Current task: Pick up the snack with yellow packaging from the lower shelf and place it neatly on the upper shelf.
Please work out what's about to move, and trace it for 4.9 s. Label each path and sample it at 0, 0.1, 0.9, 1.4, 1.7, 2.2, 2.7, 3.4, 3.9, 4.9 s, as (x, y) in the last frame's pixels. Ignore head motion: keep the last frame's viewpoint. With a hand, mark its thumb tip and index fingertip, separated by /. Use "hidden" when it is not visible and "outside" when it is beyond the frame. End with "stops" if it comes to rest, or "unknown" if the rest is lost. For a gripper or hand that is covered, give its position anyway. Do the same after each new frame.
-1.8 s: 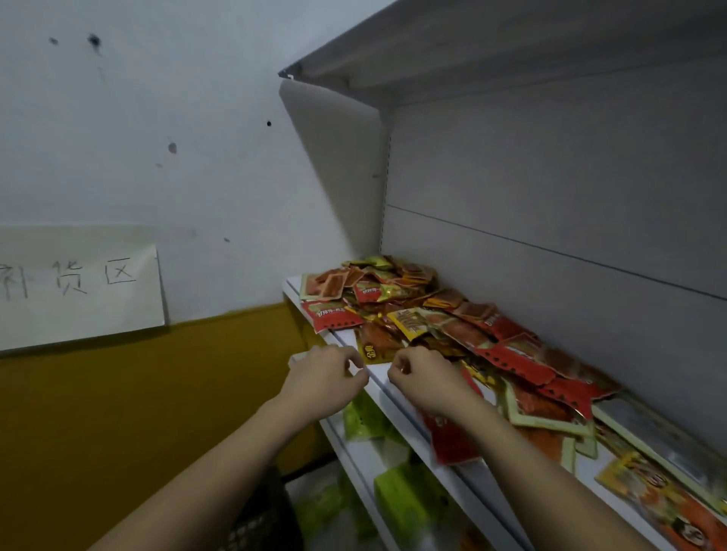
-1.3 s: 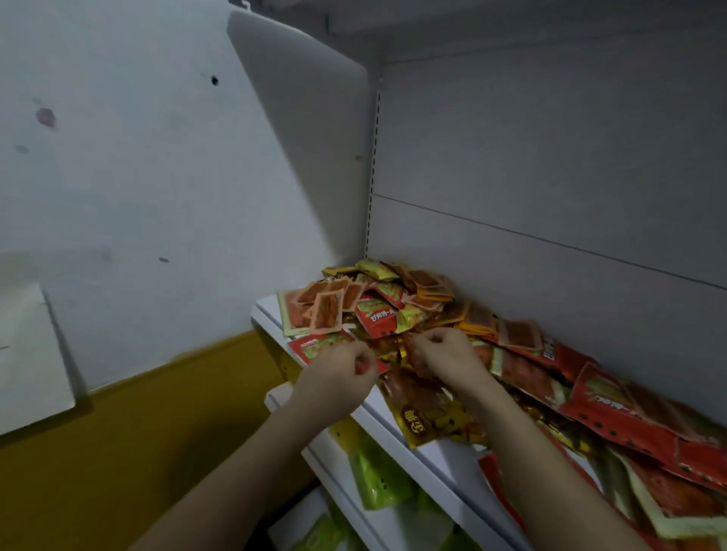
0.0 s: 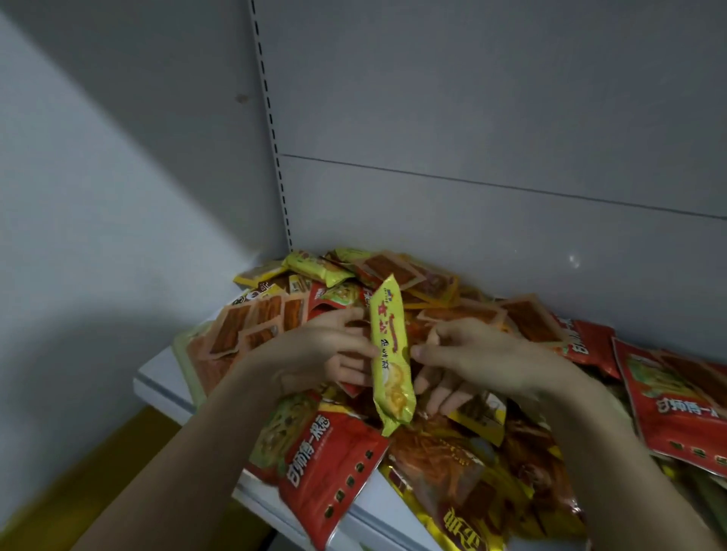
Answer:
yellow snack bar: (391, 354) (374, 336) (270, 302) (267, 298) (268, 282) (258, 280) (268, 281) (325, 252) (572, 422) hidden
yellow snack bar: (317, 268) (317, 268) (287, 259) (304, 252) (291, 268) (291, 275) (298, 277) (359, 255) (654, 458) hidden
yellow snack bar: (353, 256) (353, 256) (353, 256) (353, 256) (353, 256) (353, 256) (345, 262) (400, 225) outside hidden
left hand: (381, 356)/(386, 322) (359, 344)/(372, 310) (258, 282)/(274, 287) (253, 278)/(269, 282) (260, 262)/(282, 256) (285, 261)/(287, 258) (288, 262)/(289, 257) (353, 239)/(353, 237) (718, 485)/(672, 434) unknown
right hand: (405, 352)/(425, 364) (378, 339)/(396, 352) (310, 269)/(296, 271) (299, 264)/(317, 247) (276, 273)/(286, 245) (340, 226)/(336, 221) (353, 254)/(354, 249) (379, 180)/(389, 187) outside/(718, 422) unknown

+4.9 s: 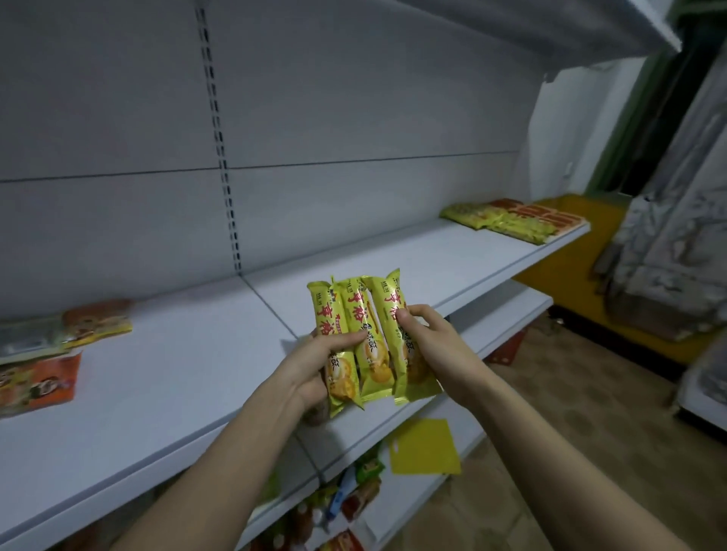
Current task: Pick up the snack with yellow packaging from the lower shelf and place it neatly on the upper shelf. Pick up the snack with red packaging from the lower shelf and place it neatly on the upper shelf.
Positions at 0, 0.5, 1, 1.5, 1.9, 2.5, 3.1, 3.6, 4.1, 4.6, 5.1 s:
yellow snack bar: (335, 347) (438, 283) (484, 260) (469, 234) (469, 231) (466, 219) (454, 219) (477, 230) (509, 234) (513, 236) hidden
yellow snack bar: (366, 337) (460, 278) (502, 255) (483, 228) (481, 226) (477, 217) (468, 219) (469, 218) (469, 218) (469, 218) hidden
yellow snack bar: (401, 335) (478, 285) (506, 264) (496, 242) (499, 251) (493, 248) (493, 248) (493, 248) (493, 248) (493, 248) hidden
left hand: (371, 341)/(370, 326) (467, 277)/(462, 275) (504, 256)/(502, 254) (485, 227)/(478, 227) (482, 223)/(473, 228) (474, 219)/(469, 220) (466, 217)/(457, 217) (484, 220)/(471, 223) (512, 225)/(496, 222) (512, 222)/(499, 219) (461, 280)/(444, 290)
right hand: (393, 304)/(389, 317) (482, 273)/(470, 266) (517, 253)/(510, 249) (501, 235)/(504, 224) (501, 225)/(495, 217) (512, 206)/(505, 203) (482, 213)/(476, 208) (484, 211)/(479, 207) (527, 213)/(511, 206) (531, 208)/(517, 200) (480, 259)/(475, 268)

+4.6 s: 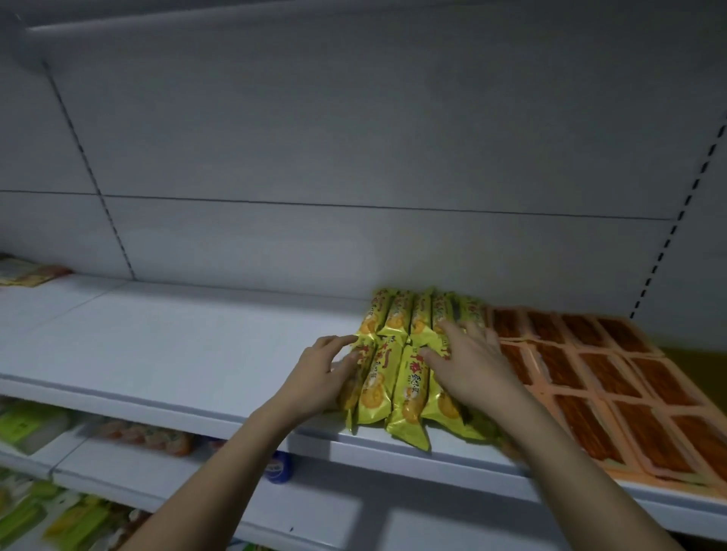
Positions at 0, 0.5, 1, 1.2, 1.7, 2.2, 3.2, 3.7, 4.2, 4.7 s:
left hand: (354, 351)/(358, 335) (3, 366)/(20, 369) outside outside outside outside outside outside outside outside
right hand: (419, 344)/(436, 316) (28, 355)/(44, 366) outside outside outside outside outside outside outside outside

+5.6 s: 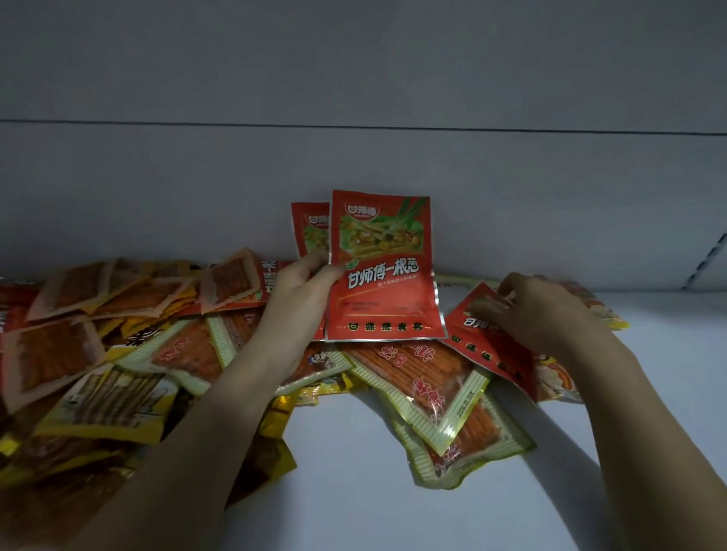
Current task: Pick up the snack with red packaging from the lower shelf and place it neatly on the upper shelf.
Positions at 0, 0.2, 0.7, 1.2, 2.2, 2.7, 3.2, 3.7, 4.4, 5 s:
red snack packet: (318, 252) (313, 246) (314, 250) (337, 239) (700, 300) hidden outside outside outside outside
red snack packet: (382, 266) (380, 263) (378, 268) (388, 271) (584, 311) outside outside outside outside outside
red snack packet: (493, 339) (488, 343) (495, 355) (455, 294) (711, 321) outside outside outside outside outside
left hand: (344, 262)/(360, 257) (340, 256)/(354, 246) (342, 257)/(352, 223) (373, 268)/(401, 275) (647, 324)/(688, 272) outside outside outside outside outside
right hand: (474, 303)/(498, 297) (471, 308)/(464, 309) (447, 331)/(459, 298) (435, 253)/(442, 210) outside unknown

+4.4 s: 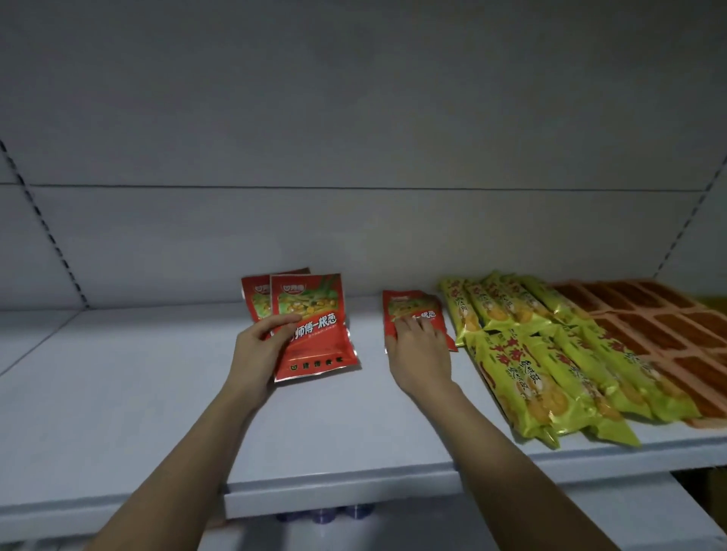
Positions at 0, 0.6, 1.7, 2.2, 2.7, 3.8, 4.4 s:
red snack packet: (260, 307) (288, 309) (343, 350) (319, 324) (350, 313) (311, 331) hidden
red snack packet: (312, 325) (319, 328) (435, 388) (438, 384) (438, 384) (438, 384) hidden
left hand: (296, 329)/(302, 320) (303, 333)/(298, 310) (331, 351)/(327, 327) (316, 340)/(290, 302) (335, 329)/(339, 316) outside outside
right hand: (391, 334)/(397, 321) (390, 322)/(392, 311) (418, 401)/(419, 378) (344, 378)/(336, 358) (352, 370)/(344, 362) (7, 410)/(19, 420) outside

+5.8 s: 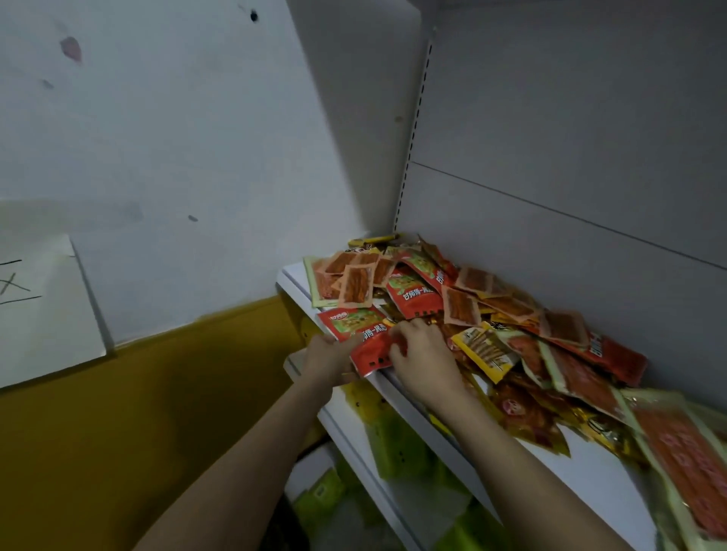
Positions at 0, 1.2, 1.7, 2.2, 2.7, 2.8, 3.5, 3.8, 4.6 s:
red snack packet: (363, 335) (365, 225) (374, 205) (398, 193) (350, 184) (332, 188) (333, 178) (361, 171) (507, 238)
red snack packet: (425, 268) (425, 264) (463, 212) (486, 217) (392, 214) (373, 216) (375, 216) (408, 214) (567, 306)
red snack packet: hidden hidden (425, 263) (425, 263) (425, 263) (425, 263) (446, 212) (418, 223) (642, 335)
left hand: (364, 333)/(347, 341) (367, 241)/(365, 235) (382, 222)/(371, 209) (404, 208)/(411, 197) (388, 212)/(381, 198) (369, 211)/(356, 196) (373, 212)/(376, 205) (423, 223)/(427, 220) (577, 314)/(591, 295)
right hand: (395, 340)/(390, 333) (442, 264)/(455, 252) (483, 208)/(473, 205) (512, 191)/(499, 192) (458, 222)/(455, 225) (439, 250)/(442, 250) (462, 205)/(456, 214) (423, 209)/(415, 214) (681, 354)/outside

